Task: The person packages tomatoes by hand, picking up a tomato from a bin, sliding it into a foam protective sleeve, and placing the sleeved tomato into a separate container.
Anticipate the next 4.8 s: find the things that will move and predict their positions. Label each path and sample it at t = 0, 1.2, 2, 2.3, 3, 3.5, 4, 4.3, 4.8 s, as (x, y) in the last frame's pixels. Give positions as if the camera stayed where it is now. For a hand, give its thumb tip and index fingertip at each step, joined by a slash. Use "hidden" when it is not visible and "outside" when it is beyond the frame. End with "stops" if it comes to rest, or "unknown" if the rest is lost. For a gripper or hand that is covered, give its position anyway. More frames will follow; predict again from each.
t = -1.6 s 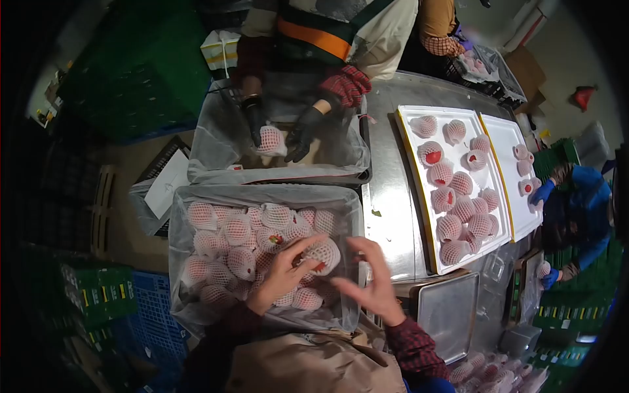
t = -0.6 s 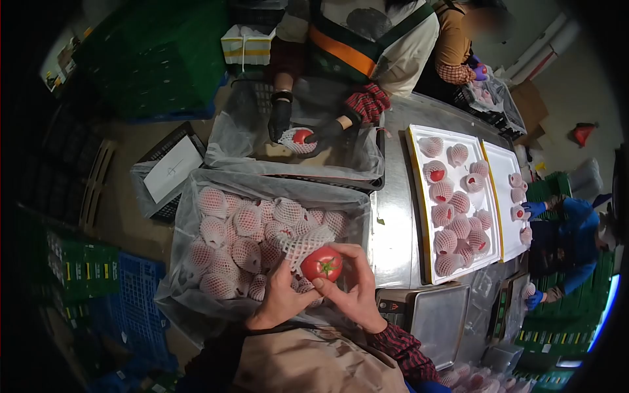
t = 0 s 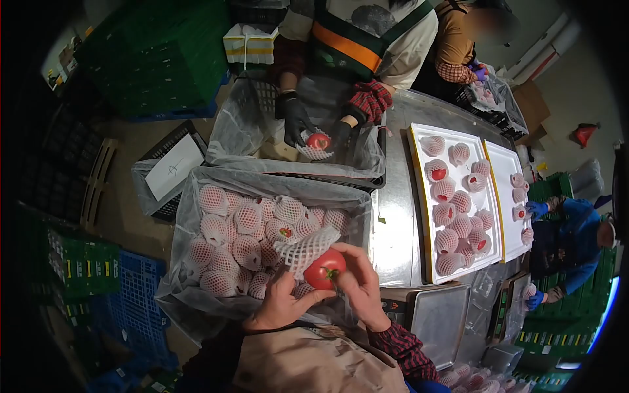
tomato in white foam net: (322, 266) (141, 167) hidden hidden hidden hidden hidden hidden hidden
tomato in white foam net: hidden (316, 268) (313, 260) (281, 262) (286, 272) (286, 263) (285, 263) (286, 272) (286, 263)
left hand: (323, 296)/(308, 259) (151, 183)/(134, 174) (255, 259)/(255, 250) (275, 265)/(278, 245) (280, 275)/(287, 257) (306, 287)/(284, 254) (274, 269)/(274, 257) (267, 276)/(277, 256) (286, 290)/(276, 259)
right hand: (333, 272)/(335, 249) (329, 256)/(333, 245) (315, 269)/(317, 248) (281, 285)/(283, 244) (319, 240)/(315, 244) (307, 255)/(289, 253) (317, 247)/(295, 247) (309, 260)/(301, 253) (284, 291)/(299, 241)

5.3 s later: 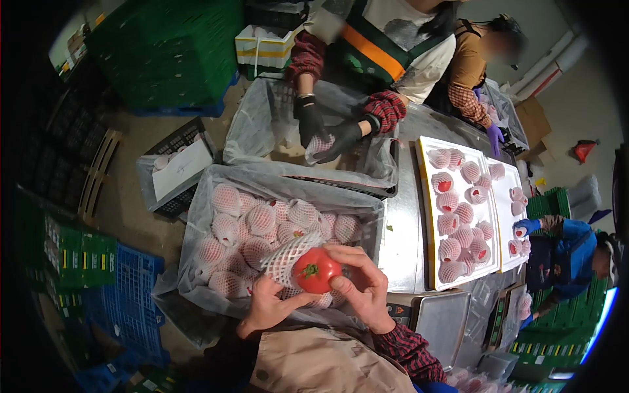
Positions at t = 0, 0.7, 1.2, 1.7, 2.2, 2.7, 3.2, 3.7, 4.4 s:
tomato in white foam net: (314, 269) (341, 265) (461, 217) (477, 218) (485, 231) stops
tomato in white foam net: (346, 229) (346, 229) (346, 229) (346, 229) (350, 228) (326, 259) (315, 251) (349, 262) (348, 268)
left hand: (310, 302)/(302, 266) (321, 282)/(321, 246) (341, 261)/(347, 238) (315, 249)/(314, 232) (352, 237)/(356, 217) (328, 256)/(325, 237) (311, 263)/(317, 246) (307, 255)/(305, 265) (355, 295)/(337, 253)
right hand: (327, 283)/(331, 255) (367, 277)/(372, 265) (452, 220)/(465, 209) (477, 219)/(483, 213) (425, 249)/(427, 238) (348, 246)/(350, 244) (357, 248)/(352, 239) (374, 242)/(332, 247) (358, 253)/(340, 254)

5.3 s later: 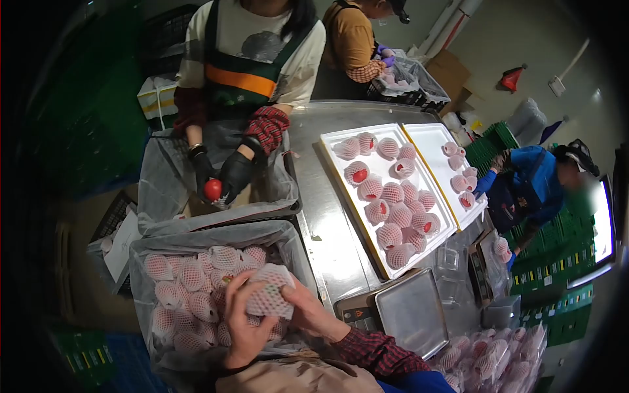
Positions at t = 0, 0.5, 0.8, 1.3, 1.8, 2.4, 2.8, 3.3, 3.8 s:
tomato in white foam net: (269, 292) (396, 169) (385, 173) stops
tomato in white foam net: hidden hidden (195, 299) (200, 304) (227, 313) (231, 317) (217, 313) (232, 317) (147, 301)
left hand: (273, 310)/(258, 281) (207, 298)/(199, 283) (209, 302)/(199, 287) (210, 314)/(194, 293) (203, 297)/(222, 288) (217, 340)/(224, 303) (233, 336)/(219, 304) (209, 342)/(218, 307) (153, 304)/(138, 285)
right hand: (283, 284)/(269, 274) (386, 175)/(397, 157) (376, 180)/(380, 169) (283, 271)/(276, 256) (224, 331)/(218, 302) (244, 279)/(245, 282) (243, 301)/(239, 290) (251, 294)/(239, 296) (207, 360)/(208, 357)

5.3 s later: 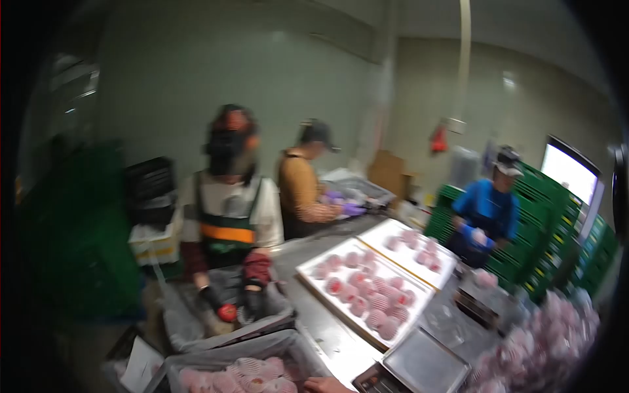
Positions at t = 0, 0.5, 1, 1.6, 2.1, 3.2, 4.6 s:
tomato in white foam net: hidden hidden hidden (320, 370) (314, 372) (296, 372) (301, 356)

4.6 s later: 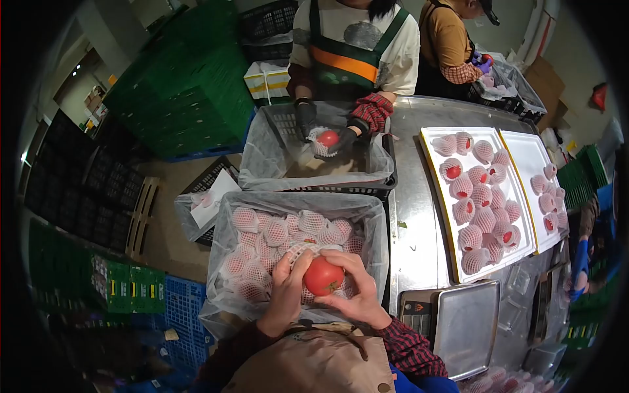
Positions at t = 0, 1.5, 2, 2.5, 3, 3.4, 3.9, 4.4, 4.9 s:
tomato in white foam net: (322, 275) (337, 268) (337, 271) (376, 254) (495, 234) (478, 228) (490, 238) stops
tomato in white foam net: hidden hidden hidden hidden hidden (251, 286) (288, 274) (314, 267) (319, 277)
left hand: (305, 254)/(311, 250) (343, 291)/(324, 257) (331, 285)/(335, 250) (359, 281)/(360, 250) (247, 267)/(242, 254) (256, 299)/(252, 279) (270, 268)/(277, 260) (314, 283)/(304, 250) (302, 286)/(312, 261)
right hand: (317, 299)/(329, 257) (363, 255)/(362, 251) (359, 258)/(358, 255) (383, 254)/(386, 242) (491, 232)/(502, 223) (468, 228)/(474, 220) (324, 277)/(324, 254) (331, 254)/(328, 258) (340, 246)/(336, 255)

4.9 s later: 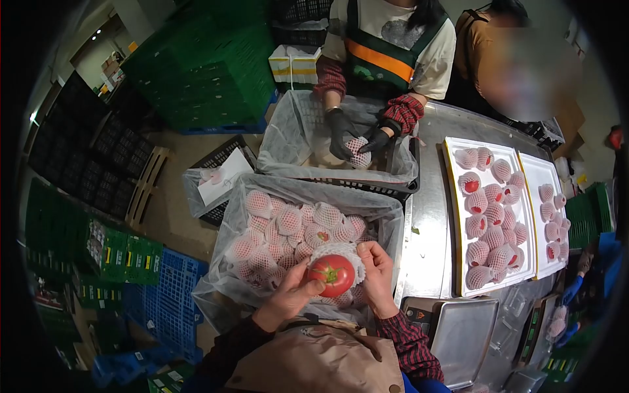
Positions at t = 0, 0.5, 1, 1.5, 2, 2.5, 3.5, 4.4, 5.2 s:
tomato in white foam net: (331, 274) (326, 264) (280, 227) (196, 181) stops
tomato in white foam net: hidden hidden hidden (241, 238) (252, 245) (313, 267) (324, 261) (334, 268) (340, 263)
left hand: (323, 284)/(332, 258) (331, 279)/(323, 244) (251, 234)/(252, 223) (240, 238)/(241, 228) (255, 262)/(248, 232) (315, 280)/(305, 247) (305, 254)/(321, 249) (311, 257)/(316, 262) (349, 289)/(330, 263)
right hand: (361, 246)/(355, 254) (345, 269)/(346, 267) (332, 266)/(331, 264) (343, 267)/(344, 269) (334, 271)/(332, 267) (336, 251)/(334, 257) (340, 267)/(340, 260) (330, 290)/(339, 250) (358, 268)/(352, 248)

